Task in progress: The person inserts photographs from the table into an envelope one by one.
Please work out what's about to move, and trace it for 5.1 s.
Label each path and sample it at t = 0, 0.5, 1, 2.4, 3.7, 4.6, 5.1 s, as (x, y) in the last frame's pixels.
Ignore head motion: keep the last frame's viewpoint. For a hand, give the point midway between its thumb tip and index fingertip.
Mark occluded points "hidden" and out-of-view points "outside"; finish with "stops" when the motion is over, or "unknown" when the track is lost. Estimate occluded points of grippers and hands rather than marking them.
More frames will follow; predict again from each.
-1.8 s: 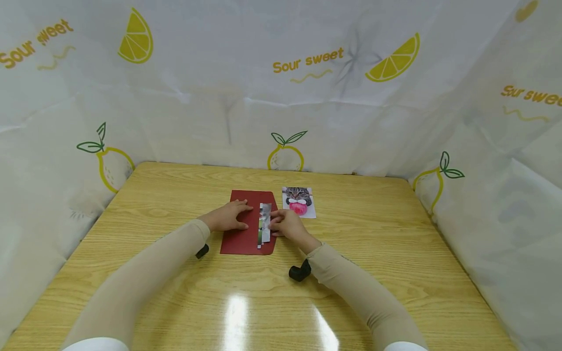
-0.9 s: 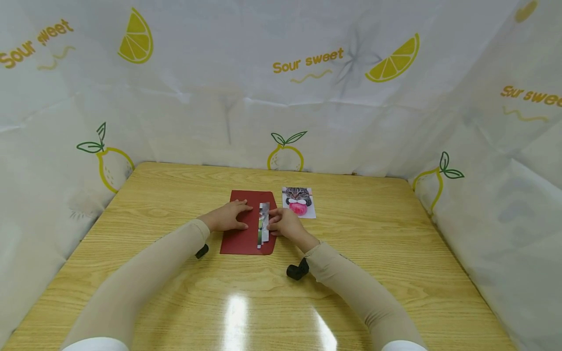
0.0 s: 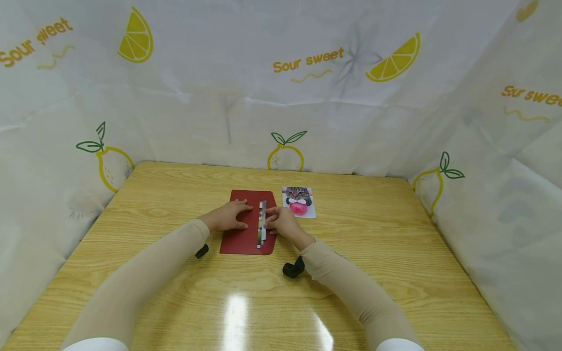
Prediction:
right hand: (269, 219) (269, 219) (269, 219) (275, 212) (319, 200) (314, 206) (314, 206)

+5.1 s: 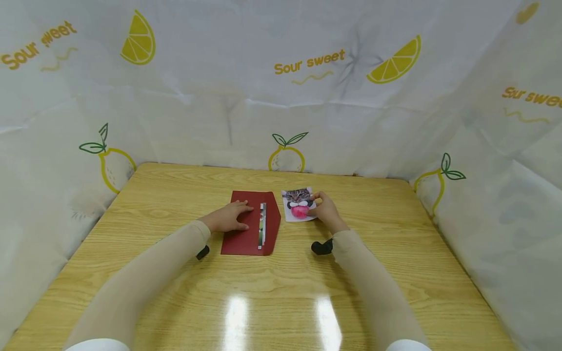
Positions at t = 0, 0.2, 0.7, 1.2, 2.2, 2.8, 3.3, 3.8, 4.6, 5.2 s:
photo of cat with pink bubble: (299, 205) (301, 204) (304, 196) (288, 203) (281, 213) (280, 219) (278, 222) (277, 224) (273, 223) (271, 223)
right hand: (315, 207) (317, 206) (321, 201) (307, 209) (297, 220) (296, 224) (293, 228) (294, 221) (289, 221) (285, 221)

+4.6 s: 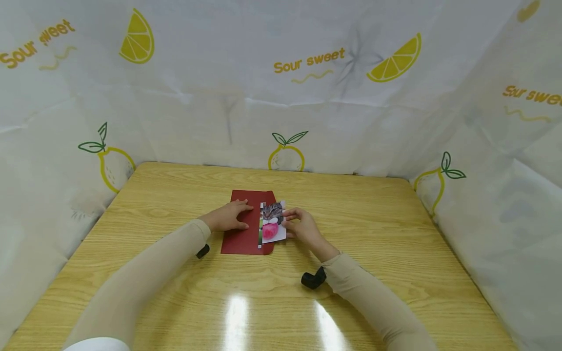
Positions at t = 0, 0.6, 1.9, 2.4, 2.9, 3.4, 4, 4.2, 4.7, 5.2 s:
right hand: (289, 220) (285, 220) (279, 216) (275, 218) stops

